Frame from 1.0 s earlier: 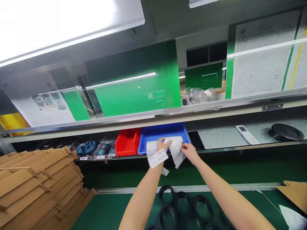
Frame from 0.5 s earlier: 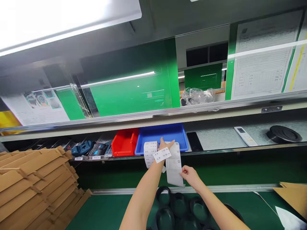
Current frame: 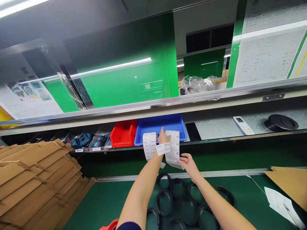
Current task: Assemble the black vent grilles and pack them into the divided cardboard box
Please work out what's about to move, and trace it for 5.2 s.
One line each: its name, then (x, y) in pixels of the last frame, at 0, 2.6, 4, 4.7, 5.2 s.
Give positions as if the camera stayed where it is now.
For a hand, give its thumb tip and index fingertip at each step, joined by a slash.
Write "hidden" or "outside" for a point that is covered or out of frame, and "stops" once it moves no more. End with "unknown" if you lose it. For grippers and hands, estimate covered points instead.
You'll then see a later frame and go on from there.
roll strip of QR labels: (173, 148) hidden (179, 154) stops

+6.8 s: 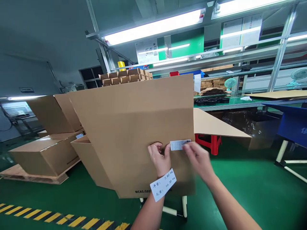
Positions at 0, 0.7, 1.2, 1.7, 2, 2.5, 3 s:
white weight label: (163, 185) (168, 195) (183, 163) (180, 158) (181, 156) (181, 154) (183, 153)
left hand: (166, 143)/(161, 145) (164, 149)/(163, 151) (174, 162)/(171, 162) (171, 156)/(171, 158) (171, 153)/(171, 155) (171, 152)/(171, 153) (173, 151)/(173, 152)
right hand: (188, 143)/(187, 145) (182, 184)/(184, 189) (191, 160)/(191, 162) (190, 157)/(190, 159) (191, 152)/(190, 154) (191, 150)/(191, 153) (192, 149)/(192, 152)

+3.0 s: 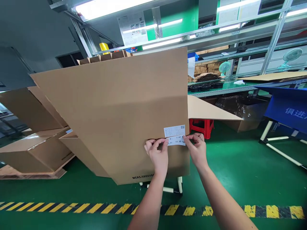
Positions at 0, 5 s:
right hand: (185, 136)/(185, 139) (228, 78)/(228, 78)

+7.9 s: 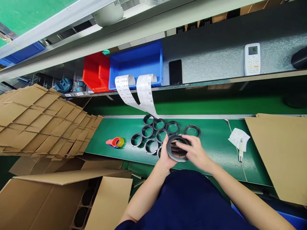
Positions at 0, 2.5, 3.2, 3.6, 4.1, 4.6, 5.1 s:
black round vent grille: (178, 148) (190, 149) (190, 149) (190, 149) (190, 149) hidden hidden
black round vent grille: hidden (213, 110) (188, 135) (182, 141) (188, 136) (185, 143) (186, 137)
left hand: (167, 136)/(180, 137) (187, 117)/(189, 121) (173, 129)/(180, 122) (165, 132)/(178, 126) (169, 128)/(187, 127) (174, 134)/(184, 135) (176, 131)/(182, 127)
right hand: (185, 153)/(177, 144) (222, 110)/(223, 111) (198, 135)/(191, 129) (196, 135)/(186, 133) (204, 132)/(193, 131) (185, 156)/(182, 140) (191, 135)/(184, 131)

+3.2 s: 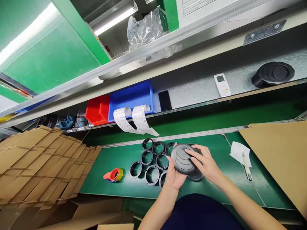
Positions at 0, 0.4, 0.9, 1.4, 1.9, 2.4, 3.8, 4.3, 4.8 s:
black round vent grille: (196, 174) (196, 174) (196, 174) hidden hidden hidden hidden hidden outside
black round vent grille: (184, 159) (179, 167) (184, 161) (184, 168) (184, 161) (184, 160) hidden outside outside
left hand: (169, 155)/(176, 146) (161, 160)/(173, 151) (166, 155)/(181, 151) (173, 159)/(183, 158) (173, 156)/(179, 151) (175, 155)/(183, 154) unknown
right hand: (194, 158)/(187, 152) (191, 159)/(181, 157) (198, 154)/(189, 154) (187, 183)/(181, 165) (188, 159)/(181, 155) (189, 171)/(182, 158) unknown

